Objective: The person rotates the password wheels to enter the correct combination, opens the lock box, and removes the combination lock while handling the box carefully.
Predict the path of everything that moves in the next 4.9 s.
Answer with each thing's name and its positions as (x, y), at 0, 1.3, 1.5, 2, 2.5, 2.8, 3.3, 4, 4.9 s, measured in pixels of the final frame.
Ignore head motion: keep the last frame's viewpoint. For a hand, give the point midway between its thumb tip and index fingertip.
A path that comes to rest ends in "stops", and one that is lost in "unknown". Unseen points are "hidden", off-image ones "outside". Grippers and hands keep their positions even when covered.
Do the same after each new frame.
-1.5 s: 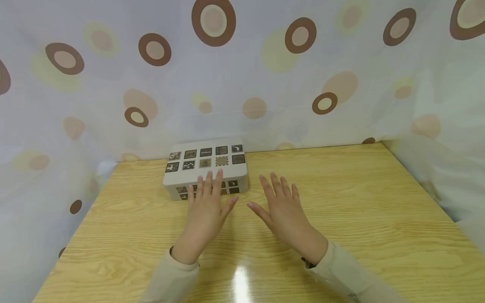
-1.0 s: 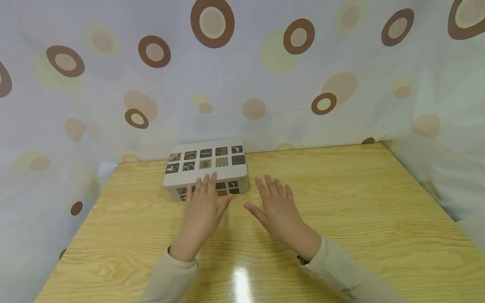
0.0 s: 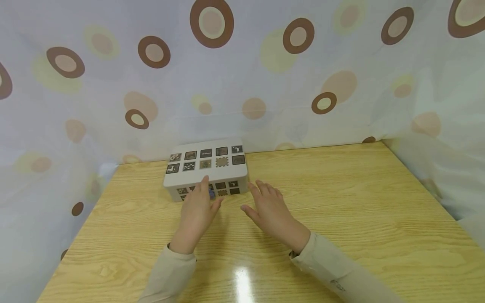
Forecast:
left hand: (221, 186) (215, 191) (215, 190) (212, 190) (212, 191) (213, 195) stops
right hand: (250, 194) (239, 195) (235, 195) (227, 194) (220, 194) stops

